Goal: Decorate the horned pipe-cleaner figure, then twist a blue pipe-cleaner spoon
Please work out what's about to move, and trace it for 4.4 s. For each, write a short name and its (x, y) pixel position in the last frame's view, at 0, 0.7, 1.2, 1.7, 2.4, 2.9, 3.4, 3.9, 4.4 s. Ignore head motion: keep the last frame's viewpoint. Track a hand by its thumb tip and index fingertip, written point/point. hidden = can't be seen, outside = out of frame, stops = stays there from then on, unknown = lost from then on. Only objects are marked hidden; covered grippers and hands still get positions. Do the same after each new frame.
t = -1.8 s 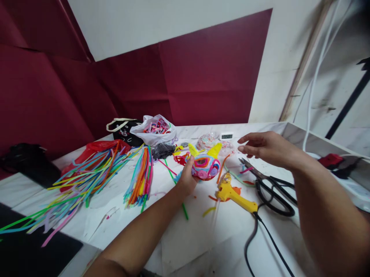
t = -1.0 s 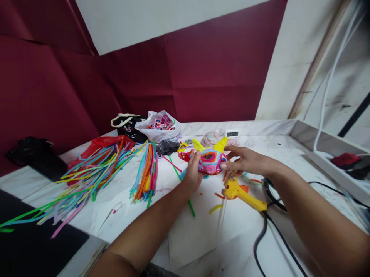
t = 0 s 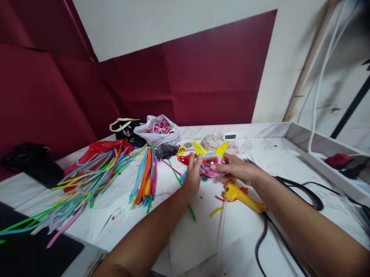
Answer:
left hand: (201, 154)/(203, 154) (212, 160)/(204, 150) (214, 163)/(203, 150) (215, 165)/(204, 152) (217, 167)/(206, 153) (216, 166)/(205, 153) (218, 169)/(206, 152) (216, 167)/(203, 151) (219, 170)/(203, 150)
right hand: (208, 167)/(212, 162) (210, 160)/(214, 156) (210, 158)/(212, 157) (210, 160)/(213, 159) (210, 159)/(212, 159) (211, 159)/(213, 159) (212, 159)/(214, 159) (214, 158)/(216, 155) (211, 161)/(213, 159)

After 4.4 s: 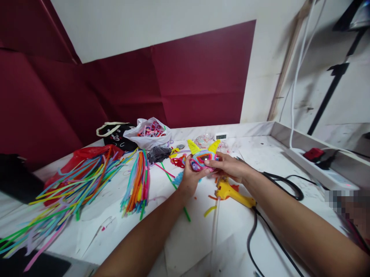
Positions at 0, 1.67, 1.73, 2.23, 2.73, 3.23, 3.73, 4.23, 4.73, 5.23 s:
horned pipe-cleaner figure: (202, 159) (234, 129) (234, 129) (229, 132) (223, 138) (215, 149) (207, 155) (200, 154) stops
short purple pipe cleaner: hidden (184, 151) (184, 151) (179, 131) hidden hidden hidden hidden hidden hidden
left hand: (210, 170)/(195, 152) (179, 136)/(176, 135) stops
right hand: (203, 162)/(205, 160) (238, 129)/(234, 126) (238, 128)/(235, 125) (232, 132)/(229, 129) (225, 137)/(220, 135) (217, 148)/(214, 147) (207, 156)/(206, 152) (211, 151)/(212, 151) (226, 145)/(226, 144) (225, 149)/(225, 147)

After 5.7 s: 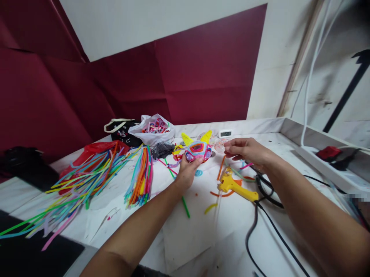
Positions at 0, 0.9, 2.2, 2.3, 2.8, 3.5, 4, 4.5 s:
horned pipe-cleaner figure: (197, 150) (197, 151) (203, 153) (204, 153) (206, 155) (209, 157) (204, 153) (195, 146)
left hand: (203, 158)/(195, 150) (204, 159)/(195, 152) (209, 163)/(200, 153) (210, 164)/(200, 153) (211, 166)/(202, 153) (215, 170)/(208, 154) (210, 163)/(202, 151) (198, 155)/(193, 145)
right hand: (223, 151)/(224, 148) (222, 156)/(224, 153) (224, 158)/(225, 155) (223, 159)/(224, 156) (222, 159)/(224, 155) (222, 142)/(226, 143) (223, 149)/(227, 150) (238, 147)/(238, 145)

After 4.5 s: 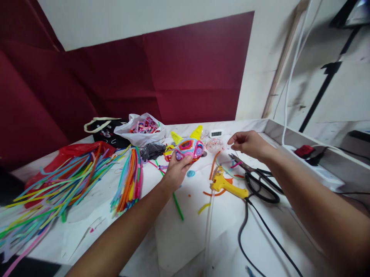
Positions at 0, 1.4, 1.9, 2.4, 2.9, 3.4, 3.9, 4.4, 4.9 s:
horned pipe-cleaner figure: (188, 148) (192, 188) (194, 189) (186, 185) (186, 185) (188, 188) (185, 183) (190, 189) (194, 193)
left hand: (192, 157)/(186, 147) (192, 216)/(187, 178) (193, 221)/(190, 178) (187, 212)/(180, 173) (186, 211)/(180, 175) (187, 217)/(183, 176) (187, 207)/(180, 171) (189, 219)/(183, 176) (188, 235)/(189, 180)
right hand: (230, 148)/(229, 146) (177, 160)/(175, 156) (181, 155)/(181, 150) (164, 161)/(162, 157) (168, 155)/(165, 153) (179, 155)/(178, 155) (168, 151)/(168, 148) (175, 147)/(176, 145) (176, 146)/(177, 144)

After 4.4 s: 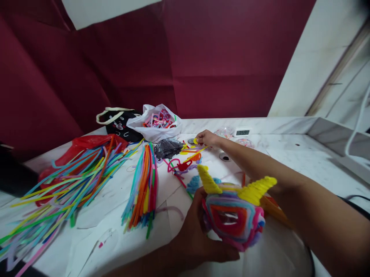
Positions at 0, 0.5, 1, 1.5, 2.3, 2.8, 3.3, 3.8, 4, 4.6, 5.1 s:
horned pipe-cleaner figure: (233, 216) (243, 228) (236, 218) (235, 215) (216, 190) (211, 184) (189, 167) (198, 175) (220, 195) (245, 185) (242, 150)
yellow pipe-cleaner coil: (195, 142) (198, 143) hidden hidden hidden (235, 190) (229, 197) stops
yellow pipe-cleaner coil: hidden hidden hidden hidden hidden (245, 195) (239, 188) (229, 182) stops
left hand: (240, 274)/(219, 193) outside/(227, 201) outside/(224, 194) outside/(220, 194) (226, 220)/(204, 180) (224, 206)/(205, 176) (195, 181)/(183, 164) (211, 193)/(193, 169) (233, 220)/(207, 182) (236, 233)/(206, 177) (214, 196)/(196, 173)

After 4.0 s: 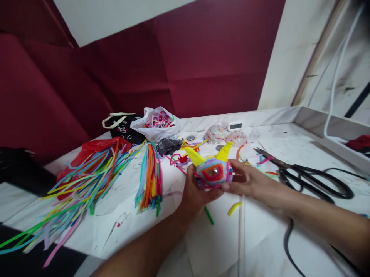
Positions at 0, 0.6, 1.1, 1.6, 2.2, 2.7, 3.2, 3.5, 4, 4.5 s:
horned pipe-cleaner figure: (212, 172) (229, 159) (231, 138) (219, 149) (225, 152) stops
left hand: (222, 188)/(202, 165) (225, 197)/(201, 161) (208, 174)/(193, 160) (209, 173)/(195, 161) (213, 175)/(201, 164) (214, 176)/(204, 167) (229, 202)/(229, 195) (234, 219)/(250, 212) (249, 223)/(264, 220) (265, 220)/(278, 214)
right hand: (223, 189)/(216, 163) (232, 165)/(228, 153) (230, 141)/(230, 137) (217, 153)/(221, 147) (225, 158)/(232, 153) (243, 149)/(244, 142) unknown

